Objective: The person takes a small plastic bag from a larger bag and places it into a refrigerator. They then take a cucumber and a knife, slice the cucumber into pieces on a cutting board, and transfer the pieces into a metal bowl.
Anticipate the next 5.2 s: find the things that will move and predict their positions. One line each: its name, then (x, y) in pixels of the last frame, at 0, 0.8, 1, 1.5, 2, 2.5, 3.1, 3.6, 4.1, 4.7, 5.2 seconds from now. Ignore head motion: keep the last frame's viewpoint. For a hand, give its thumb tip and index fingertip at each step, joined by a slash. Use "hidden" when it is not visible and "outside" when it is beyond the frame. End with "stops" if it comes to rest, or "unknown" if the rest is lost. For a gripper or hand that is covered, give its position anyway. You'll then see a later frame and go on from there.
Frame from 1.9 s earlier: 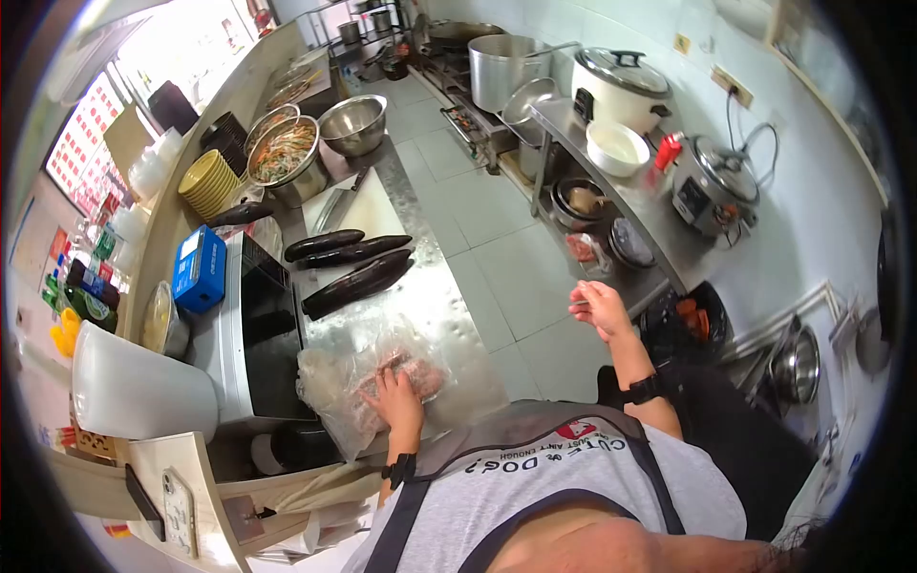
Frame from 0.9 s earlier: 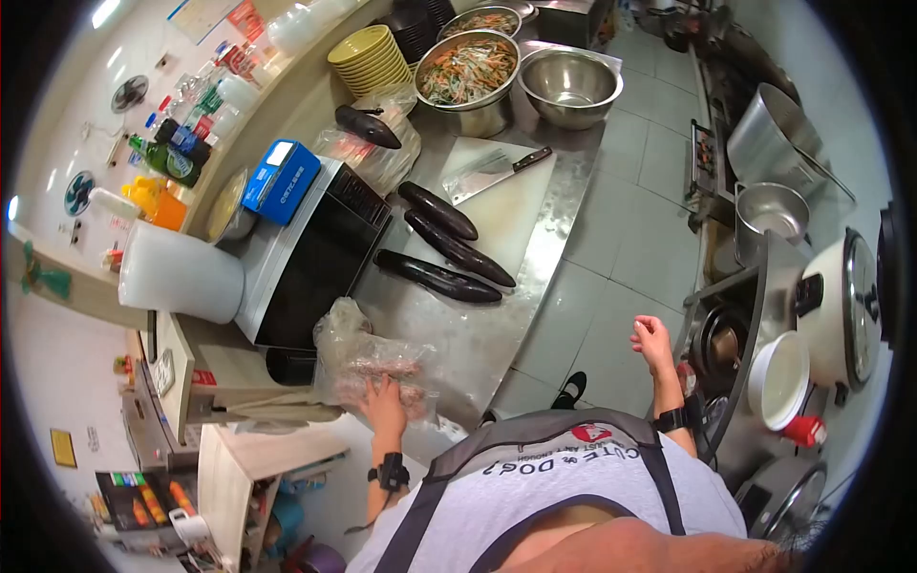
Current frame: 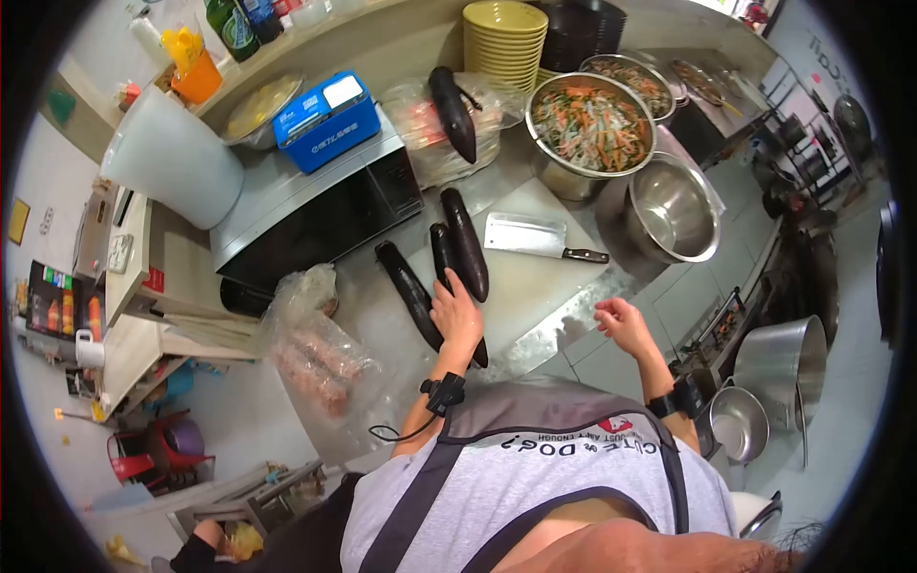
dark purple eggplant: (464, 244) (464, 238) (473, 231) (530, 251) (514, 264) (513, 259) (509, 259) (505, 259) (507, 257) (519, 254) (518, 251)
long dark purple eggplant: (447, 276) (421, 275) stops
steel cleaver with dark handle: (536, 238) (555, 228) (580, 225) (586, 224) (583, 219) (563, 213) (522, 236) (489, 238) (486, 240) (483, 233) (547, 235)
left hand: (470, 307)/(447, 270) (485, 238)/(455, 224) (491, 244)/(464, 224) (536, 261)/(535, 228) (500, 334)/(483, 323) (520, 265)/(510, 246) (512, 265)/(501, 254) (512, 266)/(500, 256) (514, 266)/(505, 251) (531, 257)/(511, 244) (531, 255)/(511, 245)
right hand: (599, 313)/(598, 308) (585, 258)/(582, 241) (600, 247)/(598, 239) (608, 244)/(608, 242) (606, 247)/(607, 237) (597, 229)/(605, 229) (558, 240)/(567, 231) (530, 241)/(538, 231) (531, 245)/(536, 236) (523, 237)/(527, 229) (588, 239)/(595, 230)

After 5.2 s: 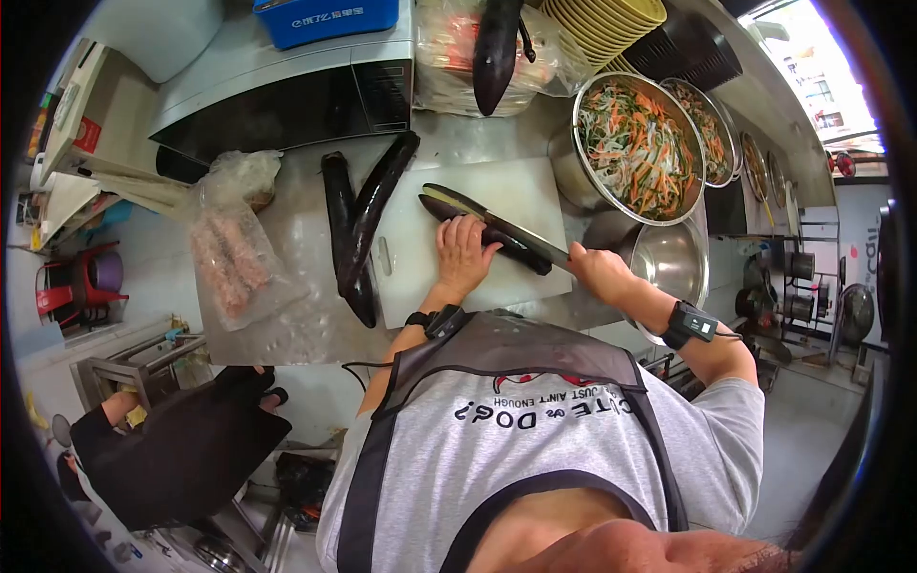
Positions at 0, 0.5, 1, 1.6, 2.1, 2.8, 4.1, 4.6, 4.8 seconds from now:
dark purple eggplant: (487, 229) (489, 229) (477, 252) (464, 261) (489, 253) stops
steel cleaver with dark handle: (527, 238) (521, 239) (530, 229) (537, 240) (540, 239) (484, 264) (488, 248) (517, 269) (513, 268)
left hand: (498, 245)/(483, 224) (495, 247)/(480, 225) (466, 261)/(471, 243) (465, 262)/(470, 255) (486, 261)/(495, 250) (465, 272)/(470, 257) stops
right hand: (568, 265)/(580, 260) (549, 265)/(561, 260) (557, 260)/(567, 258) (566, 271)/(576, 268) (566, 271)/(575, 268) (520, 285)/(527, 279) (540, 275)/(541, 265) (562, 298)/(566, 292) (548, 296)/(556, 291)

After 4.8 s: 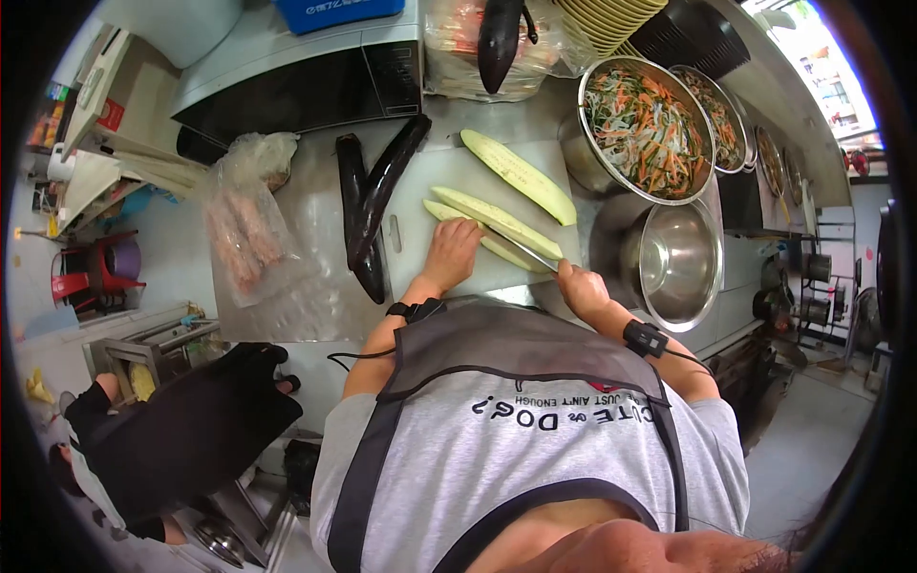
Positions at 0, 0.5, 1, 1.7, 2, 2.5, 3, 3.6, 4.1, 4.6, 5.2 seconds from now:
steel cleaver with dark handle: (523, 248) (536, 251) (553, 261) (558, 249) (546, 250) (541, 243) (534, 240) (530, 246) (529, 240) (524, 233) (507, 232)
left hand: (473, 245)/(480, 232) (483, 255)/(487, 236) (481, 251)/(481, 233) (506, 256)/(505, 215) (516, 259)/(526, 241) (518, 253)/(519, 245) (517, 250)/(519, 243) (502, 249)/(507, 239) (503, 248)/(507, 238) (493, 252)/(500, 236) (490, 248)/(495, 236)
right hand: (558, 277)/(566, 272) (572, 283)/(578, 278) (590, 292)/(589, 284) (582, 282)/(586, 276) (580, 295)/(584, 284) (576, 293)/(579, 284) (569, 292)/(570, 281) (569, 295)/(571, 284) (569, 291)/(571, 281) (565, 281)/(569, 273) (542, 277)/(545, 267)

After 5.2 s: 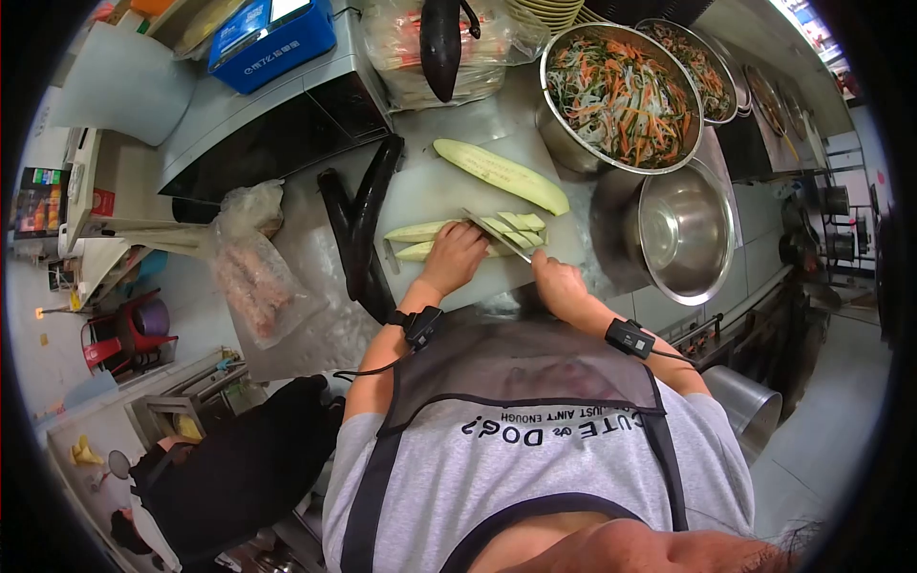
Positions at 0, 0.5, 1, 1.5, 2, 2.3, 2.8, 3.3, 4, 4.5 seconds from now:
steel cleaver with dark handle: (497, 235) (496, 240) (490, 229) (479, 237) (481, 222) (466, 238) (465, 223) (449, 237) (439, 240) (440, 234)
left hand: (483, 255)/(485, 242) (475, 254)/(477, 243) (474, 254)/(476, 241) (459, 256)/(461, 240) (457, 259)/(457, 241) (449, 257)/(448, 240) (447, 260)/(445, 243) (438, 258)/(436, 244) (428, 263)/(424, 249) (427, 259)/(426, 250)
right hand: (542, 274)/(543, 263) (548, 285)/(547, 274) (523, 265)/(533, 260) (530, 282)/(529, 270) (512, 256)/(525, 252) (505, 274)/(517, 270) (498, 258)/(511, 255) (486, 272)/(499, 269) (482, 274)/(491, 269) (476, 268)/(487, 261)

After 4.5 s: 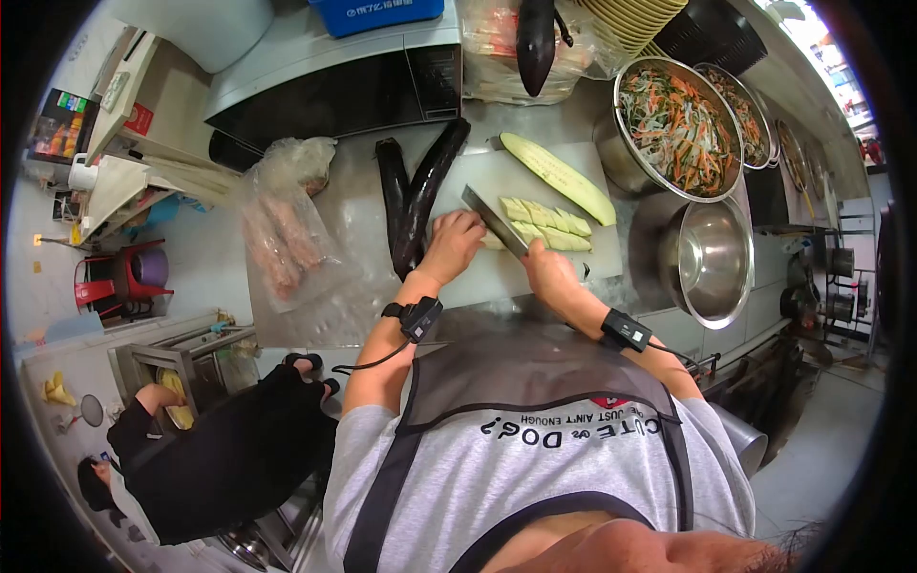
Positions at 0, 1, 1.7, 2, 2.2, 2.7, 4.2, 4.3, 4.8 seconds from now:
dark purple eggplant: (526, 228) (536, 225) (534, 224) (535, 225) (536, 223) (538, 224) (541, 221) (548, 223) (551, 216)
steel cleaver with dark handle: (496, 222) (515, 238) (502, 239) (499, 236) (508, 228) (511, 250) (608, 285) (624, 292) (560, 277)
left hand: (480, 245)/(482, 235) (491, 249)/(494, 237) (482, 250)/(481, 240) (483, 249)/(483, 240) (481, 250)/(482, 241) (479, 249)/(476, 242) (551, 241)/(575, 231) (545, 244)/(565, 226) (562, 267)/(575, 211)
right hand: (527, 261)/(537, 256) (552, 275)/(563, 270) (540, 272)/(555, 268) (538, 276)/(546, 268) (538, 262)/(550, 257) (552, 291)/(561, 283) (608, 319)/(607, 321) (617, 321)/(617, 323) (565, 292)/(565, 290)

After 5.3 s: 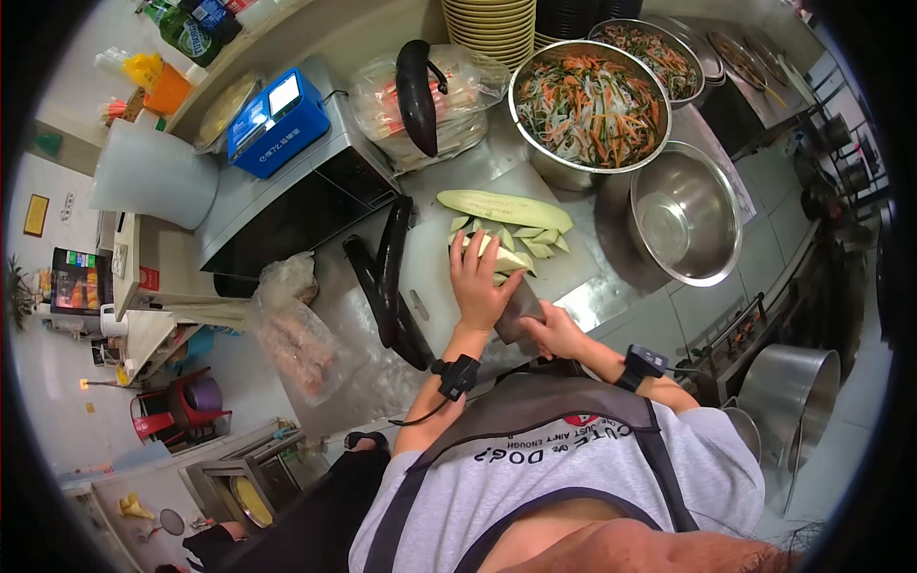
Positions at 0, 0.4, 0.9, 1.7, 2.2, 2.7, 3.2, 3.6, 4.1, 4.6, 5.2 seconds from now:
dark purple eggplant: (502, 251) (697, 202) (666, 222) stops
steel cleaver with dark handle: (516, 308) (692, 273) (720, 262) (569, 276) (537, 280) (728, 250) (732, 247) (573, 238) (473, 272) (477, 277) (444, 274)
left hand: (523, 269)/(497, 240) (719, 231)/(712, 188) (559, 226)/(550, 218) (567, 257)/(549, 226) (527, 247)/(521, 234) (714, 207)/(713, 189) (509, 221)/(521, 191) (495, 279)/(501, 257) (488, 292)/(481, 278) stops
right hand: (524, 322)/(530, 320) (698, 299)/(697, 290) (724, 310)/(726, 301) (574, 306)/(571, 302) (543, 309)/(546, 311) (722, 299)/(726, 287) (729, 299)/(733, 289) (610, 276)/(623, 270) (520, 273)/(525, 264) (520, 272)/(521, 265) (487, 278)/(492, 266)

